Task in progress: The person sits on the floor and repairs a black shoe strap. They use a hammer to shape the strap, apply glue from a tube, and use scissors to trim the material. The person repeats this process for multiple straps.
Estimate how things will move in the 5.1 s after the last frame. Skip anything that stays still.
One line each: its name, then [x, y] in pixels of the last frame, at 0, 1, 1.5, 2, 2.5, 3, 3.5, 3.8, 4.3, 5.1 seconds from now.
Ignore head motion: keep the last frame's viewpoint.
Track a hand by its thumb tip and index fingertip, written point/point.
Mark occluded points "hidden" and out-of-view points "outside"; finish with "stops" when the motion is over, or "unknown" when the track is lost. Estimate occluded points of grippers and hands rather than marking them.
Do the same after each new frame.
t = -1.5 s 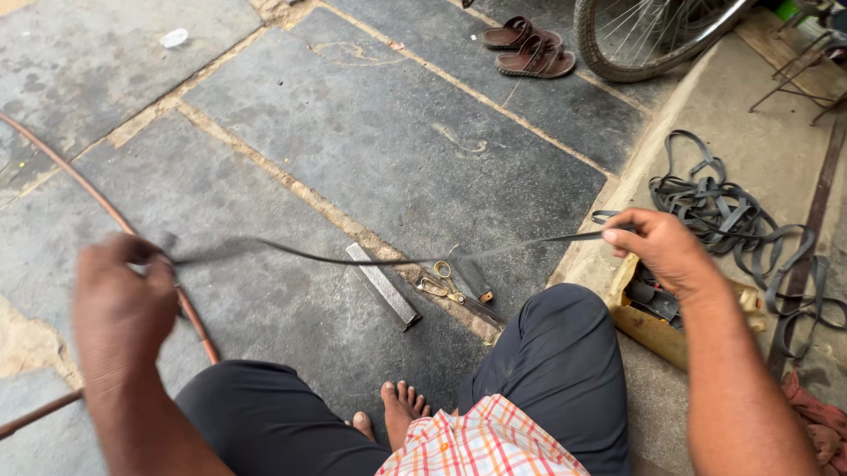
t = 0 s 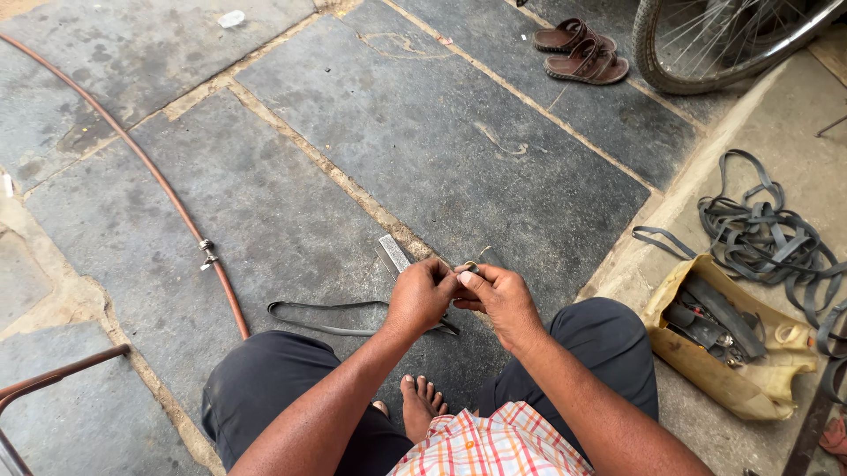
long black rubber strap: [337, 329] [446, 244] [446, 257] [426, 274] [382, 373] [348, 318] stops
left hand: [458, 277]/[448, 283] [153, 258]/[120, 265] [174, 258]/[64, 224] [169, 282]/[85, 239] [300, 287]/[294, 254] [466, 311]/[481, 321] [457, 314]/[472, 322] [463, 316]/[476, 322] [462, 311]/[477, 319] [459, 317]/[466, 329]
right hand: [467, 276]/[457, 274] [705, 214]/[711, 215] unknown

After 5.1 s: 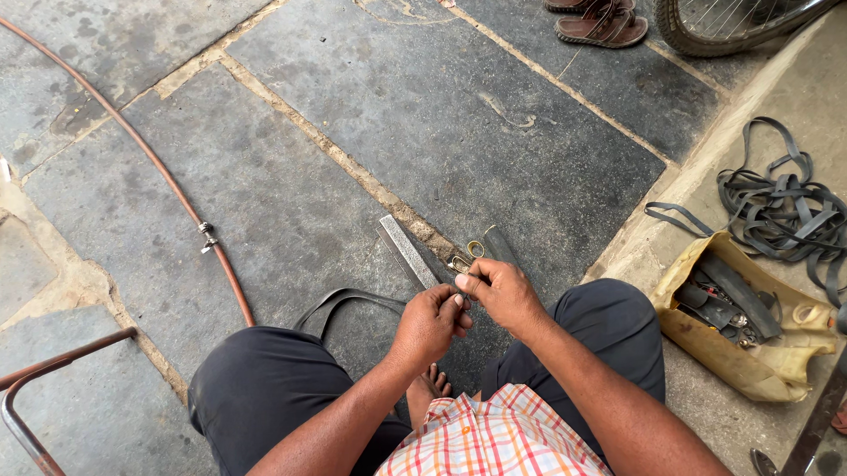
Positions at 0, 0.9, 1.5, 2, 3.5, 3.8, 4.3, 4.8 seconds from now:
long black rubber strap: [347, 294] [324, 291] [321, 298] [326, 306] [341, 301] [341, 306] stops
dark sanding block with wooden core: [499, 246] [490, 261] [488, 226] [483, 249] [479, 320] [519, 237] [516, 259] [481, 323]
left hand: [460, 296]/[467, 308] [421, 265]/[423, 264] [435, 270]/[447, 245] [430, 267]/[435, 261] [453, 291]/[459, 280] [464, 304]/[472, 295] [455, 304]/[465, 288] [451, 304]/[464, 287]
right hand: [459, 278]/[472, 291] [484, 266]/[505, 245] [496, 224]/[481, 222] [495, 243]/[476, 237] [483, 285]/[513, 233] [508, 226]/[543, 187] [511, 246]/[546, 204] [487, 290]/[515, 240]

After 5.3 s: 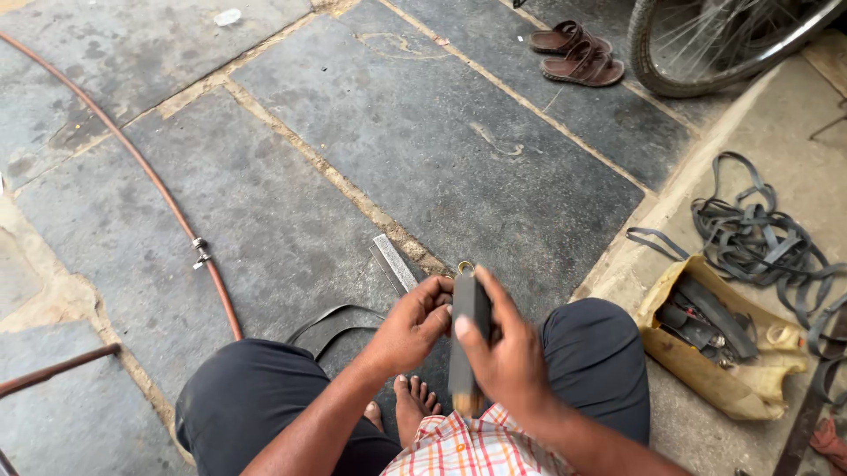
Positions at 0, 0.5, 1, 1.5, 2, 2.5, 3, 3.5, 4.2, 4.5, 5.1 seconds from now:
dark sanding block with wooden core: [468, 340] [485, 299] [496, 274] [511, 261] [522, 255] [521, 265] [489, 293] [500, 289] [506, 261] [479, 300] [510, 284]
left hand: [452, 308]/[465, 293] [464, 309]/[475, 297] [466, 312]/[473, 304] [464, 313]/[472, 306] [461, 313]/[471, 301] [448, 304]/[459, 279] [451, 305]/[455, 272] [441, 295]/[443, 292] [462, 313]/[467, 308] [460, 319]/[466, 314] [460, 318]/[468, 306]
right hand: [478, 300]/[502, 254] [487, 277]/[514, 234] [491, 256]/[520, 219] [502, 242]/[538, 207] [511, 246]/[546, 211] [523, 246]/[543, 215] [468, 285]/[481, 253] [486, 283]/[496, 239] [498, 253]/[526, 219] [478, 284]/[501, 244] [504, 277]/[532, 239]

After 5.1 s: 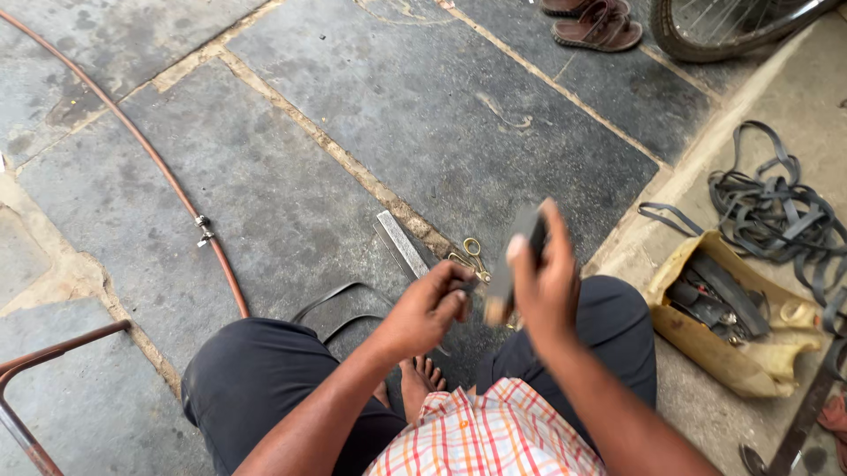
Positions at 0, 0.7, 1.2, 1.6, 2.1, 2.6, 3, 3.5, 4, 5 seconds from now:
long black rubber strap: [352, 286] [353, 290] [353, 292] [349, 290] [353, 295] [354, 293] [341, 287] [355, 285] [353, 292] [377, 290]
dark sanding block with wooden core: [515, 264] [495, 284] [509, 257] [494, 269] [509, 256] [525, 237] [512, 234] [532, 243] stops
left hand: [463, 298]/[472, 287] [469, 304]/[482, 290] [474, 303]/[480, 295] [470, 303]/[476, 297] [470, 304]/[481, 292] [450, 298]/[461, 284] [414, 263]/[418, 258] [440, 271]/[436, 236] [447, 283]/[439, 242] [458, 307]/[460, 318]
right hand: [508, 257]/[539, 217] [492, 261]/[517, 221] [507, 241]/[535, 205] [496, 253]/[522, 216] [505, 239]/[537, 203] [518, 221]/[548, 187] [517, 249]/[525, 210] [460, 286]/[448, 274] [483, 264]/[479, 254] [639, 283]/[639, 277]

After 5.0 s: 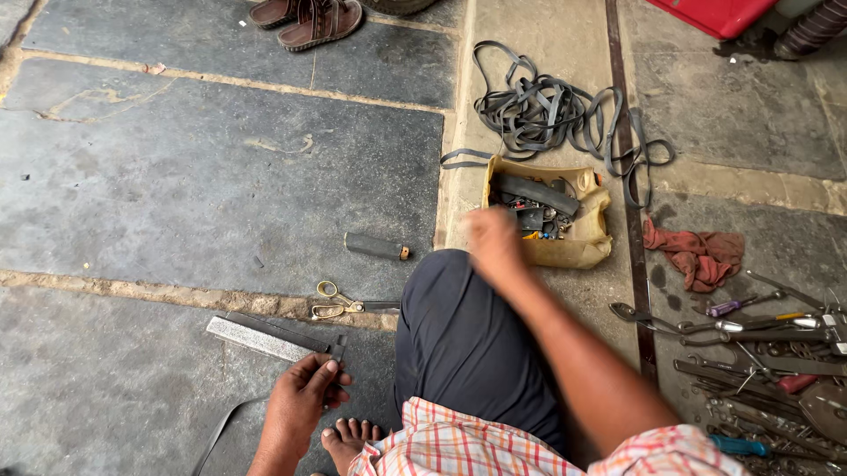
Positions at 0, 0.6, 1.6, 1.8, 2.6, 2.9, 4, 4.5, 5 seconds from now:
left hand: [333, 362]/[342, 369] [333, 364]/[341, 372] [334, 364]/[342, 373] [332, 364]/[341, 372] [316, 346]/[326, 344] [315, 332]/[321, 329] unknown
right hand: [469, 236]/[466, 231] [500, 234]/[509, 238] [493, 235]/[494, 235] [497, 240]/[497, 237] [402, 287]/[400, 278] [326, 360]/[327, 339] [337, 348]/[338, 337] [336, 345]/[349, 329] [340, 349]/[341, 346]

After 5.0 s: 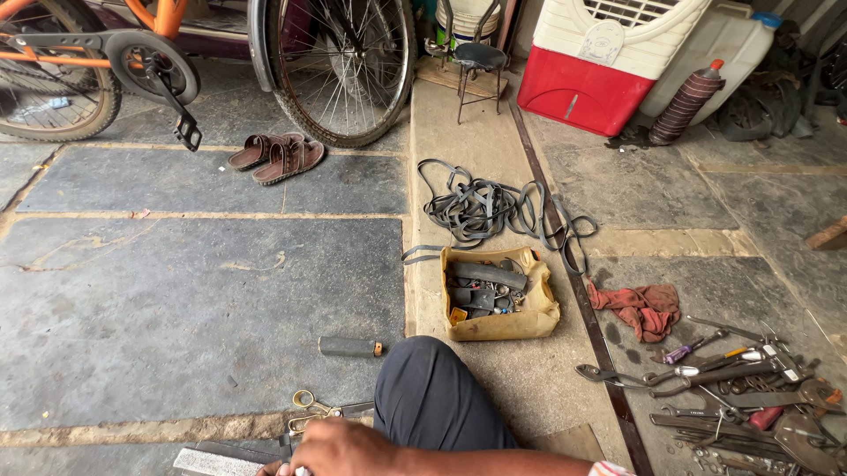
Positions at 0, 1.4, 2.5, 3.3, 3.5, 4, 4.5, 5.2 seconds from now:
yellow and red glue tube: hidden [307, 462] [293, 413] [286, 419] [302, 391] [450, 298] [466, 324] hidden
left hand: [285, 454]/[296, 454] outside/[298, 472] outside/[291, 465] outside/[291, 464] outside/[293, 468] outside outside outside
right hand: [305, 464]/[306, 461] [297, 424]/[304, 445] [290, 396]/[297, 389] [281, 414]/[292, 391] [297, 383]/[309, 368] [442, 282]/[437, 289] [464, 321]/[472, 328] [371, 305]/[367, 302]

